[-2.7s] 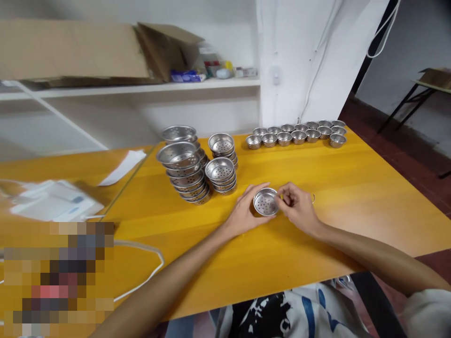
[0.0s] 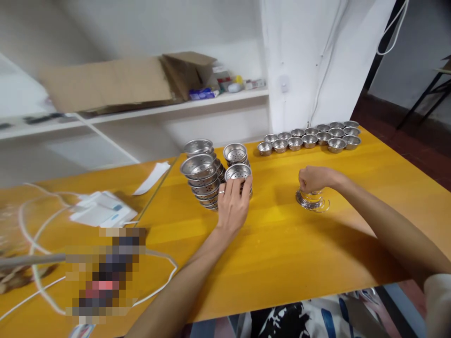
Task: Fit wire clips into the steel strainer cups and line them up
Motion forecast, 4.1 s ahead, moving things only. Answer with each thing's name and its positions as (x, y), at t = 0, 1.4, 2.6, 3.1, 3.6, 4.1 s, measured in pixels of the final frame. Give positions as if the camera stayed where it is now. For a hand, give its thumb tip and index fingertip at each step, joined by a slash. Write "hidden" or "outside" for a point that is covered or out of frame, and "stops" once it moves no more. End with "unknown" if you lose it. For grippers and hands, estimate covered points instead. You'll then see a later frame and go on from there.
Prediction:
small steel strainer cup: (237, 174) (280, 203) (277, 207) (271, 202) stops
thin wire clip: (302, 191) (285, 191) (277, 195) (272, 196) (271, 199) hidden
left hand: (244, 186)/(251, 176) (283, 214)/(273, 202) (283, 217)/(281, 202) (281, 211)/(276, 201) stops
right hand: (309, 192)/(309, 192) (288, 186)/(289, 192) (279, 193)/(277, 196) (269, 195)/(269, 197) (270, 204)/(281, 204) (270, 206)/(279, 206)

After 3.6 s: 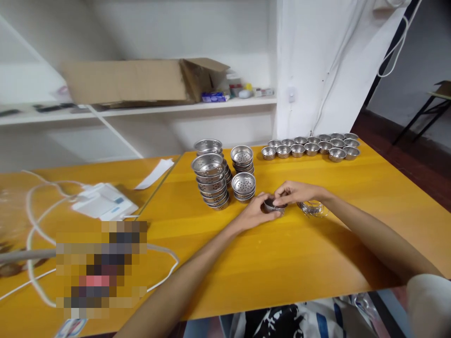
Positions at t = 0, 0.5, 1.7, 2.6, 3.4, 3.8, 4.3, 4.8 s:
small steel strainer cup: (273, 204) (273, 205) (323, 155) stops
small steel strainer cup: (243, 183) (243, 183) (243, 183) (243, 179) (279, 201) stops
thin wire clip: hidden hidden hidden hidden (297, 196) (298, 193) (281, 191) (284, 194)
left hand: (282, 214)/(277, 205) (283, 214)/(277, 206) (276, 208)/(274, 192) (256, 190)/(258, 184) (275, 214)/(292, 211) (283, 219)/(289, 208) (282, 210)/(279, 194) (283, 213)/(275, 195)
right hand: (274, 206)/(283, 208) (274, 208)/(281, 209) (323, 158)/(323, 159) (309, 169)/(307, 172) (302, 197)/(298, 199) (300, 189)/(295, 192) (283, 188)/(280, 193) (286, 188)/(284, 195)

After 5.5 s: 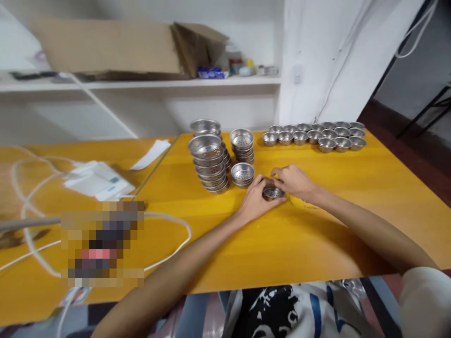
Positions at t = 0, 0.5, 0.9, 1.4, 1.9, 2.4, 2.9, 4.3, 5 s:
small steel strainer cup: (273, 192) (269, 189) (271, 190) (268, 190) (271, 190) (305, 148) (311, 145) stops
small steel strainer cup: (242, 173) (242, 173) (242, 173) (242, 173) (242, 173) (242, 173) (242, 173) (272, 182) (275, 186)
thin wire clip: hidden hidden hidden hidden hidden hidden hidden (286, 181) (278, 176)
left hand: (285, 200)/(277, 188) (281, 196)/(270, 190) (282, 198)/(273, 189) (280, 199)/(271, 190) (280, 197)/(274, 184) (275, 197)/(275, 175) (277, 200)/(283, 184) (274, 195)/(272, 180) (277, 195)/(271, 178)
right hand: (276, 179)/(274, 180) (267, 180)/(268, 187) (270, 188)/(278, 191) (267, 194)/(277, 195) (270, 188)/(275, 179) (302, 151)/(308, 152) (311, 146)/(312, 148) (293, 182)/(290, 186) (278, 172)/(280, 175)

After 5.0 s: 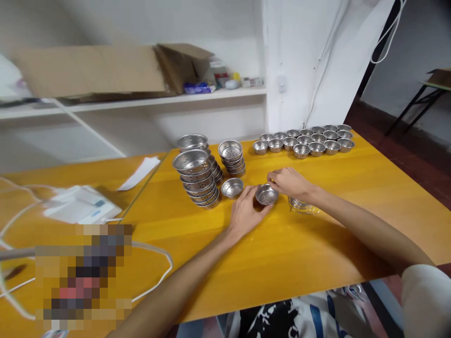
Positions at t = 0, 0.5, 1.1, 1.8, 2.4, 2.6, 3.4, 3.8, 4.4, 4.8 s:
small steel strainer cup: (266, 194) (265, 195) (263, 196) (261, 199) (262, 199) (262, 194) (286, 151) stops
small steel strainer cup: (232, 188) (232, 188) (232, 188) (232, 188) (232, 188) (232, 188) (232, 188) (231, 186) (267, 194) (270, 199)
thin wire clip: (269, 184) (268, 185) (262, 189) (262, 198) hidden hidden hidden hidden hidden hidden
thin wire clip: hidden hidden hidden hidden hidden hidden hidden hidden (290, 193) (277, 189)
left hand: (270, 203)/(263, 187) (269, 204)/(265, 189) (272, 205)/(268, 192) (269, 210)/(266, 198) (270, 209)/(267, 194) (268, 203)/(265, 187) (260, 200)/(265, 186) (236, 195)/(240, 189) (271, 203)/(260, 180) (275, 210)/(269, 187)
right hand: (270, 180)/(272, 182) (268, 181)/(269, 183) (260, 184)/(259, 187) (260, 203)/(269, 199) (262, 197)/(266, 189) (262, 195)/(270, 186) (284, 152)/(285, 153) (296, 188)/(295, 189) (296, 195)/(293, 192) (282, 187)/(281, 190)

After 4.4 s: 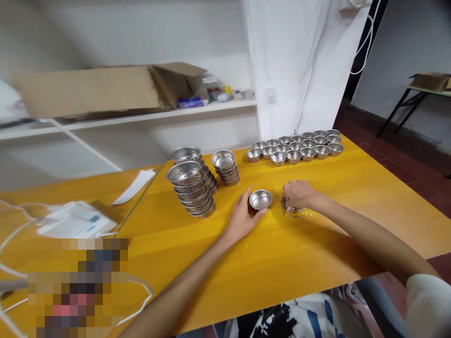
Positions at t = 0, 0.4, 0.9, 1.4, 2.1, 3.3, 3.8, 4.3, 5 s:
small steel strainer cup: (260, 200) (263, 206) (262, 206) (263, 210) (257, 210) (259, 179) (262, 161) stops
small steel strainer cup: (223, 160) (223, 160) (223, 160) (223, 160) (223, 160) (223, 160) (223, 160) (221, 159) (259, 202)
thin wire clip: (284, 198) (270, 195) (270, 196) (266, 199) hidden hidden hidden hidden hidden
left hand: (265, 209)/(254, 187) (269, 215)/(263, 193) (269, 216)/(263, 194) (269, 218)/(266, 203) (265, 222)/(263, 206) (260, 204)/(246, 183) (257, 206)/(252, 187) (257, 207)/(254, 191) (268, 210)/(255, 188)
right hand: (289, 200)/(286, 197) (275, 193)/(274, 196) (276, 197)/(274, 200) (268, 197)/(263, 197) (257, 212)/(264, 212) (263, 180)/(267, 181) (264, 164)/(262, 164) (230, 168)/(225, 165) (279, 200)/(271, 198)

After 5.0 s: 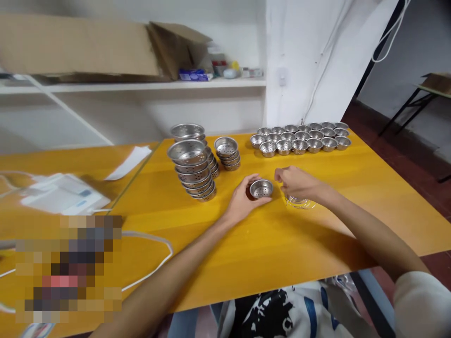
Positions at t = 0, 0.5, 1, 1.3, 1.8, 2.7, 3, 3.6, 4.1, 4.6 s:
thin wire clip: (277, 183) (275, 190) (266, 184) (264, 184) (266, 185) (264, 185) (265, 184) (260, 194) hidden hidden
left hand: (270, 199)/(258, 175) (268, 201)/(260, 178) (270, 205)/(263, 180) (270, 204)/(262, 183) (271, 205)/(261, 185) (271, 205)/(261, 185) (271, 205)/(262, 185) (267, 206)/(264, 193) (265, 210)/(261, 196) (266, 209)/(260, 196)
right hand: (282, 190)/(274, 187) (288, 193)/(283, 197) (269, 182)/(267, 187) (267, 182)/(265, 186) (269, 182)/(269, 187) (267, 184)/(263, 187) (266, 181)/(263, 184) (262, 196)/(263, 195) (259, 200)/(268, 201) (258, 200)/(268, 201)

